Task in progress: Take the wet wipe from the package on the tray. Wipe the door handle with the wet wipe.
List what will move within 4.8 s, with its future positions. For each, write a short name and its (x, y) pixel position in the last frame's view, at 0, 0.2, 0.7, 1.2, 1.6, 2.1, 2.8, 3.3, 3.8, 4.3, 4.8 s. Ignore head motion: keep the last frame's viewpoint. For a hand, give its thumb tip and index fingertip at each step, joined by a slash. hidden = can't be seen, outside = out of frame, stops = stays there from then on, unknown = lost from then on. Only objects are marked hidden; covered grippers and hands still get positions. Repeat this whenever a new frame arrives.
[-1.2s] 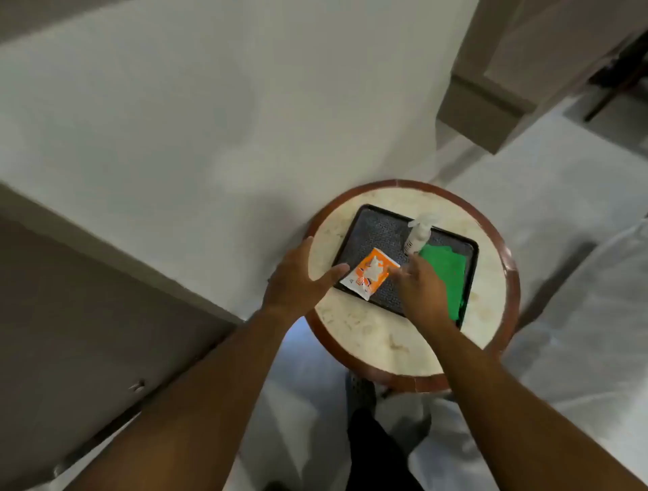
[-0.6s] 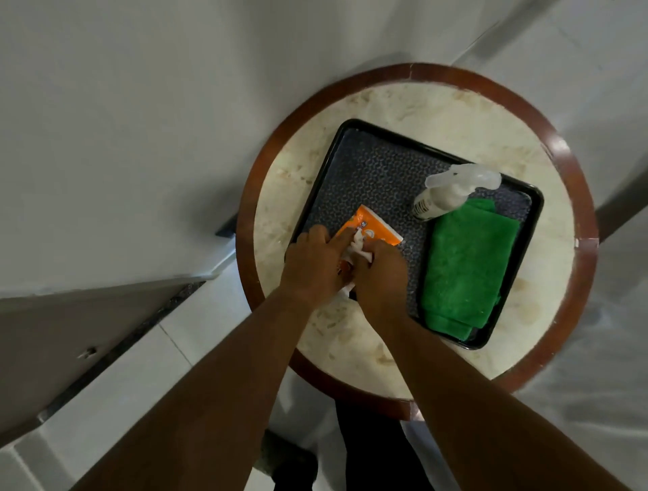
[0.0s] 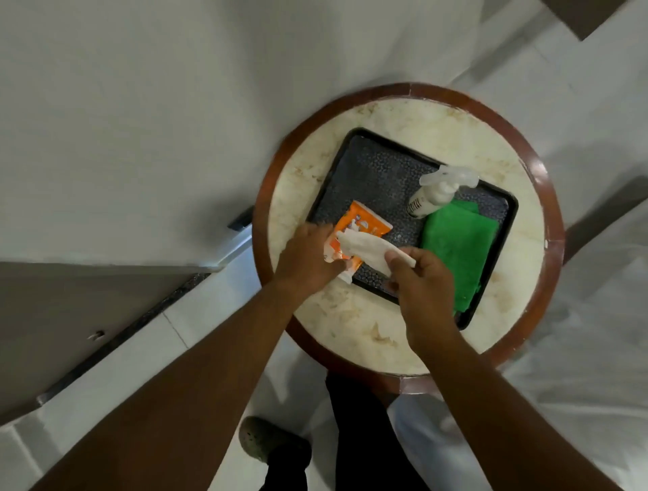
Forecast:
white wet wipe: (375, 250) (307, 249) outside hidden hidden hidden hidden hidden hidden hidden hidden
left hand: (348, 259)/(329, 228) (291, 258)/(303, 248) outside unknown
right hand: (391, 253)/(391, 255) (338, 257)/(328, 259) unknown

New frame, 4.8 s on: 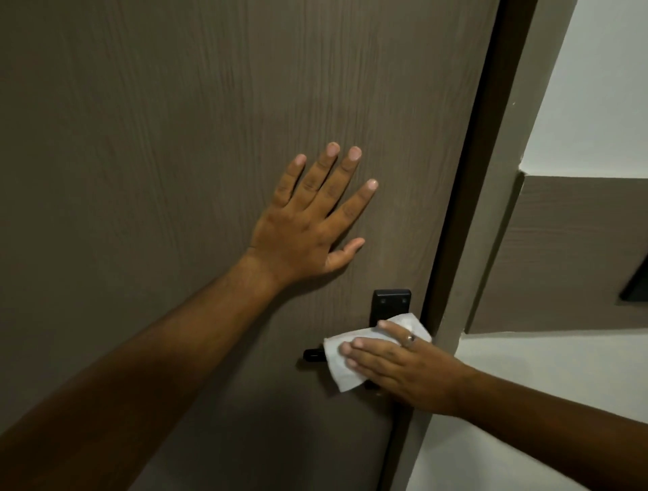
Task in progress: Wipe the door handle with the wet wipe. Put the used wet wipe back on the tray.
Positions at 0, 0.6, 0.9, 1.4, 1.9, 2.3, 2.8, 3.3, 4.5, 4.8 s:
white wet wipe: (362, 346) (371, 340) (351, 339) (366, 372) (298, 370) (311, 355) (367, 388) (346, 343) outside outside
left hand: (361, 230)/(363, 171) (361, 228)/(362, 170) (358, 230)/(362, 171) (359, 229)/(364, 170) (362, 231)/(367, 173) (357, 230)/(362, 172) (357, 231)/(361, 172) (358, 233)/(363, 179) outside/(520, 490) outside
right hand: (397, 384)/(348, 353) (296, 369)/(305, 363) (296, 375)/(283, 344) (374, 381)/(359, 343) (302, 366)/(305, 347) (324, 340)/(316, 318) (340, 360)/(349, 347) (277, 365)/(282, 348) outside outside

